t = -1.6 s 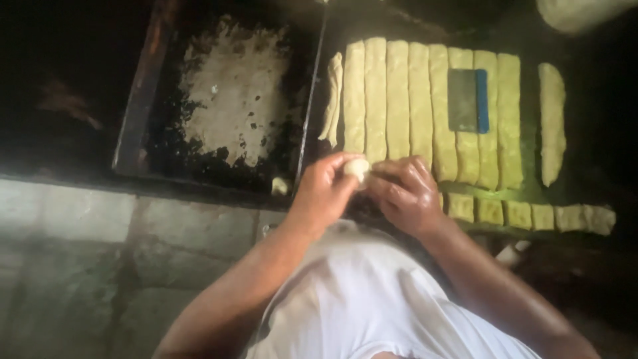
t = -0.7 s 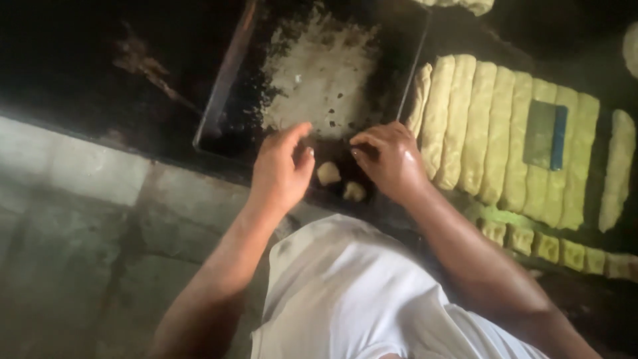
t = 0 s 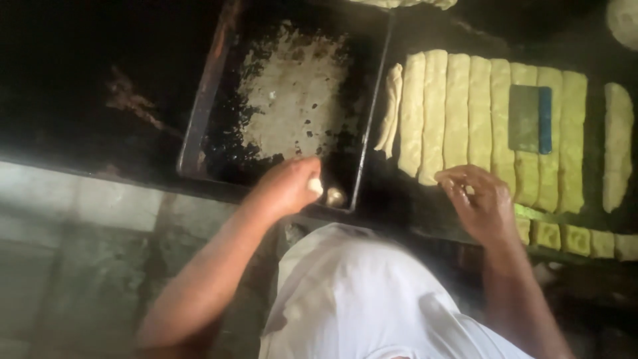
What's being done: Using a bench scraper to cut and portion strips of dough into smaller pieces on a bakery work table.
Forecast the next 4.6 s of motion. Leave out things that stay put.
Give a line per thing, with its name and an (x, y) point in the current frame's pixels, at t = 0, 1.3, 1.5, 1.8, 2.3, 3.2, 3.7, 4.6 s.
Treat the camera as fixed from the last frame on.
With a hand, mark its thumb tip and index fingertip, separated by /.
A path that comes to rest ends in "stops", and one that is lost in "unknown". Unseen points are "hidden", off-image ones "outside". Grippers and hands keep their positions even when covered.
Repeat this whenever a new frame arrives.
small dough piece: (489, 219) (489, 219) (489, 219) (489, 219) (487, 222) (298, 153) (414, 185) (449, 195)
left hand: (314, 191)/(315, 176) (313, 189)/(322, 178) (311, 189)/(319, 179) (317, 188)/(324, 182) (360, 184)/(354, 165) (297, 160)/(299, 153) (418, 190)/(421, 179) (452, 195)/(451, 188)
right hand: (447, 180)/(441, 174) (512, 189)/(507, 183) (516, 185)/(514, 178) (523, 193)/(525, 185) (491, 227)/(501, 221) (390, 160)/(379, 153) (432, 184)/(437, 172) (463, 195)/(464, 189)

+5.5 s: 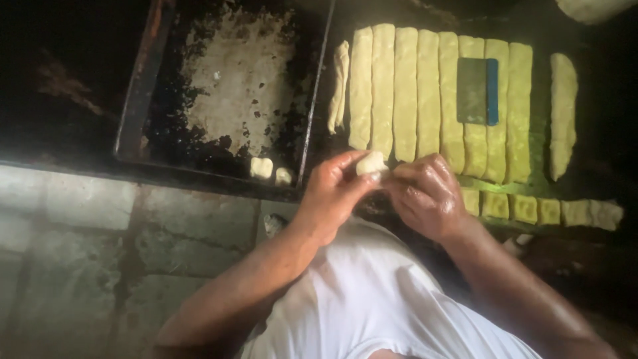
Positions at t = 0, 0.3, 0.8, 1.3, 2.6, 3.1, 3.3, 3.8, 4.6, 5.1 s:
small dough piece: (371, 165) (367, 168) (348, 182) (359, 186) (263, 177) (254, 172) (251, 170) (251, 167) (224, 172) (224, 172)
small dough piece: (471, 201) (471, 201) (471, 201) (471, 201) (471, 201) (471, 201) (471, 201) (471, 201) (385, 191) (313, 171)
left hand: (374, 177)/(379, 156) (368, 178)/(368, 157) (249, 152)/(248, 136) (269, 176)/(275, 168) (261, 177)/(271, 170) (271, 171)/(277, 166) (254, 165)/(262, 155) (245, 165)/(254, 156) (331, 190)/(334, 162) (311, 168)/(324, 161)
right hand: (389, 187)/(391, 184) (375, 169)/(368, 155) (365, 174)/(361, 167) (364, 184)/(365, 178) (417, 151)/(412, 144) (469, 155)/(467, 148) (499, 167)/(497, 159) (508, 171)/(504, 167) (394, 195)/(400, 179) (320, 188)/(324, 163)

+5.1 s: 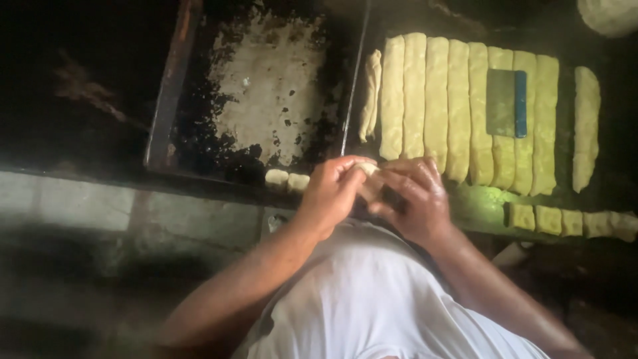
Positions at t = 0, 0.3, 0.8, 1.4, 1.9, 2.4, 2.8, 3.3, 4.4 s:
small dough piece: (370, 179) (384, 187) (429, 186) (396, 173) (316, 179) (271, 178) (239, 177) (227, 172) (227, 172)
small dough piece: (521, 216) (521, 216) (521, 216) (521, 216) (521, 216) (521, 216) (521, 216) (521, 216) (360, 182)
left hand: (362, 175)/(374, 168) (378, 181)/(382, 169) (420, 203)/(410, 179) (398, 182)/(401, 167) (309, 184)/(285, 137) (194, 160)/(198, 147) (234, 176)/(242, 169) (252, 163)/(259, 151) (349, 175)/(354, 164)
right hand: (372, 196)/(380, 172) (392, 196)/(398, 189) (429, 180)/(423, 174) (409, 193)/(419, 193) (329, 179)/(322, 165) (256, 161)/(250, 159) (393, 130)/(386, 128) (573, 190)/(569, 182) (356, 197)/(362, 175)

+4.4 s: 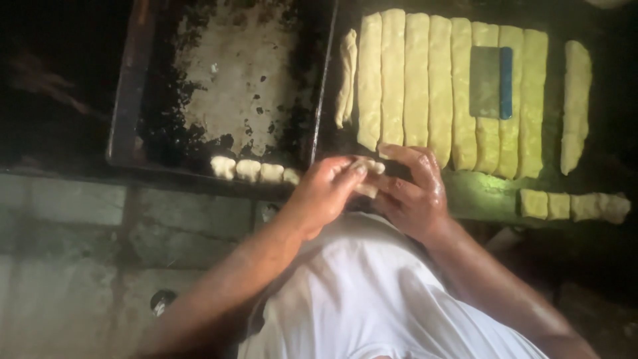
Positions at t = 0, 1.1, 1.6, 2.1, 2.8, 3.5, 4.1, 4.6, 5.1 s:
small dough piece: (369, 177) (403, 177) (333, 154) (310, 145) (378, 155) (376, 179) (267, 153) (204, 171) (208, 179)
left hand: (359, 170)/(364, 159) (413, 191)/(418, 176) (338, 165)/(338, 138) (313, 157)/(309, 130) (381, 173)/(388, 146) (291, 164)/(282, 124) (123, 182)/(104, 156) (183, 172)/(187, 165) (192, 172)/(204, 168)
right hand: (366, 193)/(371, 171) (412, 175)/(415, 170) (380, 176)/(378, 164) (354, 155)/(349, 149) (401, 184)/(402, 179) (384, 168)/(382, 165) (263, 155)/(261, 138) (278, 133)/(268, 120) (525, 168)/(522, 163)

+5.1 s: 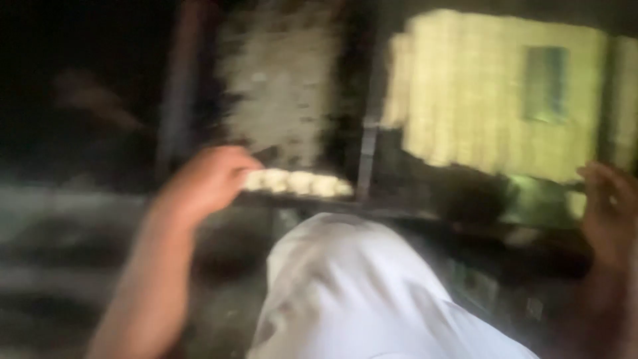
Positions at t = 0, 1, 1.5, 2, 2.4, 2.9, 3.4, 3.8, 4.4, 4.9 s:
small dough piece: (253, 181) (239, 168) stops
small dough piece: (576, 205) (442, 177) (402, 178) (420, 178) (423, 188) (370, 174) (396, 180) (408, 168) (408, 180) (397, 189)
left hand: (242, 174)/(253, 169) (479, 185)/(480, 168) (418, 174)/(417, 164) (439, 199)/(423, 197) (432, 203)/(415, 207) (377, 196)/(363, 206) (404, 202)/(376, 147) (412, 181)/(417, 157) (416, 190)/(414, 170) (309, 164)/(301, 136)
right hand: (572, 170)/(568, 165) (493, 180)/(482, 166) (427, 196)/(428, 190) (455, 177)/(449, 161) (445, 178)/(441, 168) (481, 155)/(478, 140) (398, 165)/(392, 157) (426, 201)/(433, 188) (430, 184)/(425, 164) (417, 174)/(413, 169)

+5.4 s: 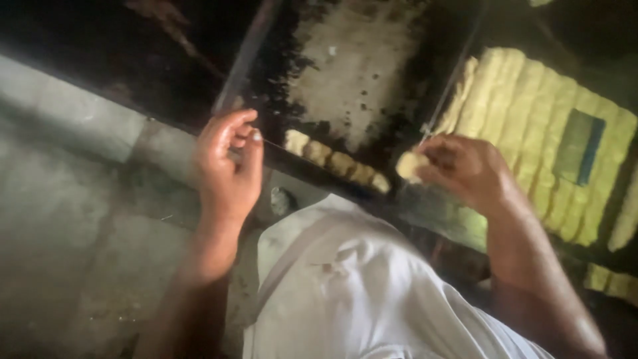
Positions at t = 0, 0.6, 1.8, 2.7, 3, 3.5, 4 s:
small dough piece: (411, 167) (274, 146) hidden (342, 154) stops
small dough piece: (598, 278) hidden (619, 301) (525, 245) (547, 279) (544, 257) (515, 243)
left hand: (255, 133)/(252, 114) (266, 141)/(273, 133) (489, 195)/(504, 178) (546, 246)/(543, 236) (561, 273)/(565, 270) (550, 259)/(552, 256) (525, 254)/(530, 225)
right hand: (417, 171)/(414, 158) (362, 125)/(356, 112) (615, 304)/(634, 299) (534, 264)/(549, 257) (563, 251)/(553, 234) (556, 260)/(560, 249) (526, 247)/(541, 241)

